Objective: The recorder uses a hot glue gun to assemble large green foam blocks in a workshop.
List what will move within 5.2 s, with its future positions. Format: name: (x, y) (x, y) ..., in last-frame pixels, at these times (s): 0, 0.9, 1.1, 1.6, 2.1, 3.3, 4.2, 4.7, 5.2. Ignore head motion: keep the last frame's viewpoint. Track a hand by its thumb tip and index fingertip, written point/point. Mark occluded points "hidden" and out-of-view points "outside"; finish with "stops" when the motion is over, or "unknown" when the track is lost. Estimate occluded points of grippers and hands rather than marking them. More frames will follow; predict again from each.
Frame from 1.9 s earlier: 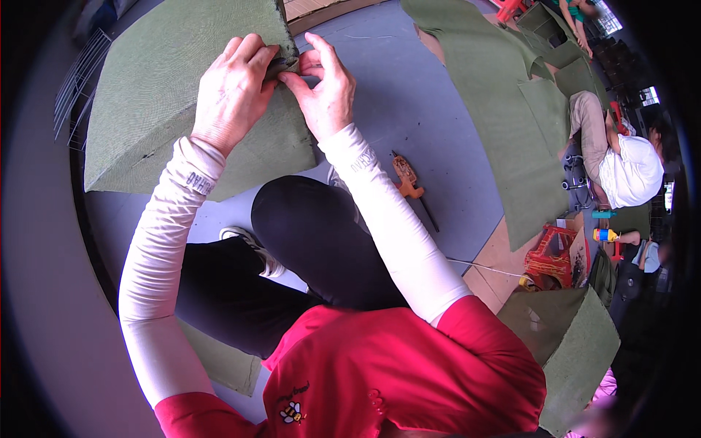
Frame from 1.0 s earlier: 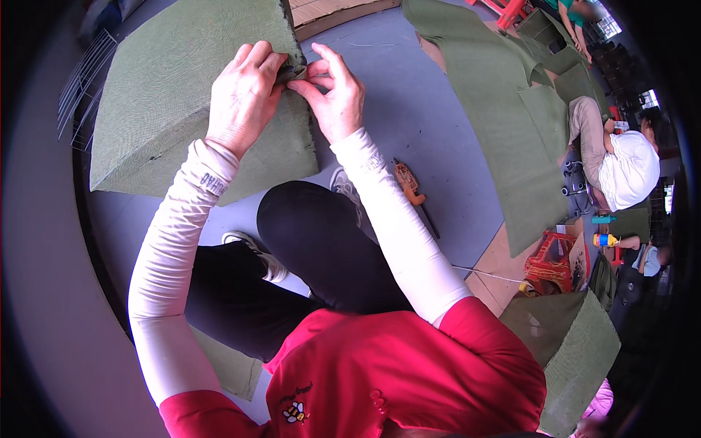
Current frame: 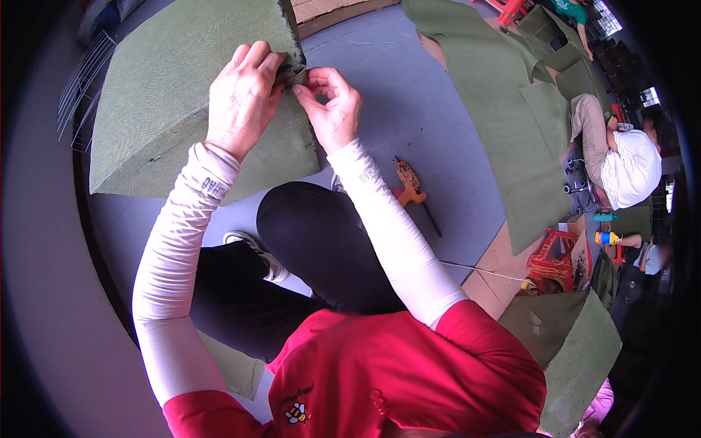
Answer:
orange hot glue gun: (409, 184) (414, 187) (408, 190) (426, 178) (440, 181) (336, 190) (309, 209) (302, 215) (303, 219)
left hand: (277, 86)/(283, 56) (273, 80)/(282, 50) (260, 98)/(261, 67) (256, 101)/(263, 65) (275, 80)/(276, 55) (282, 60)/(285, 46) (287, 65)/(289, 54) (285, 67)/(287, 53) (288, 75)/(290, 58)
right hand: (293, 93)/(308, 74) (401, 194)/(409, 201) (391, 195)/(408, 200) (408, 192)/(416, 186) (416, 189)/(413, 164) (325, 180)/(342, 135) (308, 181)/(332, 137) (300, 190)/(325, 139) (297, 192)/(329, 139)

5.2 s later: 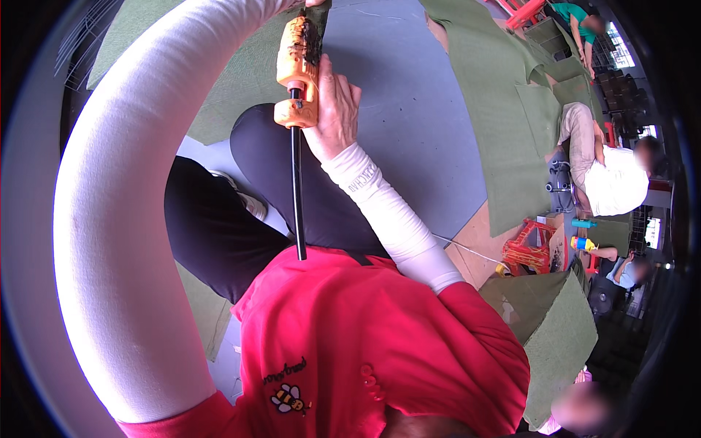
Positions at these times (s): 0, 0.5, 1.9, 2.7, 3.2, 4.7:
orange hot glue gun: (298, 73) (300, 74) (391, 123) (431, 126) (442, 140) (452, 141)
left hand: (300, 3)/outside outside (324, 67)/(316, 27) (234, 42)/(244, 50) (240, 115)/(247, 117) (258, 171)/(271, 145)
right hand: (286, 103)/(327, 55) (296, 99)/(324, 56) (373, 138)/(380, 131) (406, 145)/(408, 132) (425, 154)/(422, 143) (440, 146)/(431, 139)

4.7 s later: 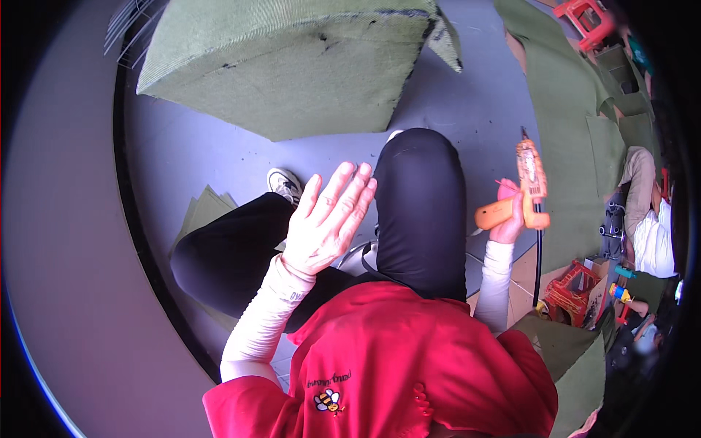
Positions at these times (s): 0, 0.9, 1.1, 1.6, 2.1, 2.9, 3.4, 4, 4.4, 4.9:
orange hot glue gun: (530, 186) (496, 191) (494, 189) (524, 209) (475, 208) (465, 222) (489, 245) stops
left hand: (346, 205)/(365, 182) (147, 216)/(158, 193) (213, 150)/(210, 143) (264, 180)/(269, 175) (249, 192)/(255, 188) (479, 151)/(520, 142) (448, 185)/(496, 178) (433, 233)/(478, 203) (422, 222)/(470, 210) (421, 224)/(472, 220)
right hand: (519, 192)/(512, 180) (491, 189)/(490, 182) (489, 188)/(488, 182) (512, 197)/(503, 190) (483, 204)/(480, 205) (473, 221)/(467, 225) (521, 204)/(534, 162) (495, 217)/(504, 206) (498, 218)/(505, 208) (568, 185)/(545, 191)

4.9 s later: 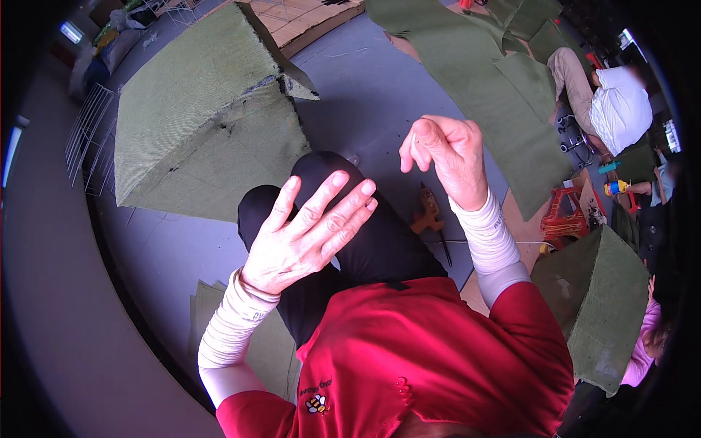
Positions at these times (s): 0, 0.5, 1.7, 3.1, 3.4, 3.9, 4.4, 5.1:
left hand: (333, 225)/(365, 201) (329, 211)/(356, 184) (353, 233)/(378, 201) (282, 120)/(269, 98) (281, 117)/(272, 102) (274, 107)/(272, 111) (250, 103)/(237, 94) (266, 82)/(273, 46)
right hand: (408, 126)/(406, 144) (388, 180)/(375, 145) (366, 158)/(369, 168) (296, 103)/(302, 101) (284, 106)/(288, 101) (287, 104)/(280, 94) (295, 99)/(284, 88) (294, 97)/(279, 86)

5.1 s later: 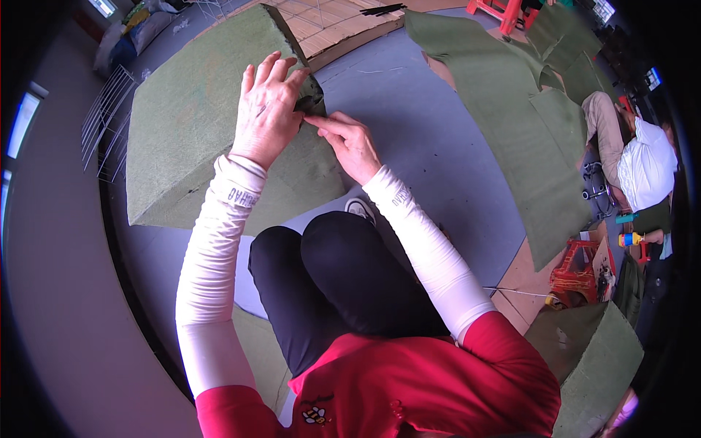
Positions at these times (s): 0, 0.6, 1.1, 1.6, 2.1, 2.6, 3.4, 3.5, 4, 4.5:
left hand: (294, 110)/(305, 69) (296, 132)/(293, 132) (312, 128)/(302, 124) (310, 127)/(304, 123) (306, 123)/(308, 125) (305, 120)/(309, 123) stops
right hand: (324, 130)/(308, 116) (326, 126)/(306, 116) (324, 123)/(317, 112) (323, 121)/(318, 109) (316, 117)/(325, 115) (313, 114)/(328, 117) (315, 112)/(326, 114) stops

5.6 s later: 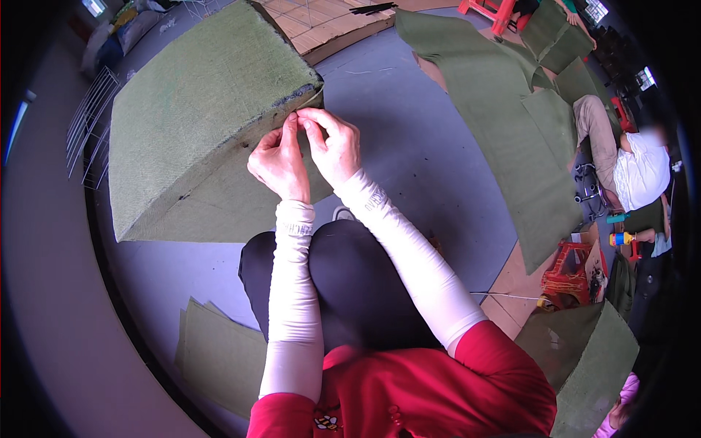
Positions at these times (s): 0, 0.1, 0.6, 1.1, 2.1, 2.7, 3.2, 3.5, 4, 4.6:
left hand: (289, 115)/(291, 129) (290, 116)/(292, 134) (289, 116)/(291, 135) (277, 118)/(283, 137) (277, 118)/(276, 135) (277, 118)/(278, 138) (274, 118)/(274, 136) (280, 118)/(279, 131) (291, 120)/(295, 133) (289, 121)/(295, 137)
right hand: (309, 120)/(308, 112) (324, 111)/(332, 99) (316, 100)/(322, 87) (305, 96)/(303, 73) (295, 111)/(301, 86) (289, 119)/(304, 99) (276, 119)/(294, 98) (281, 118)/(296, 95) (300, 116)/(306, 92) (308, 109)/(306, 83)

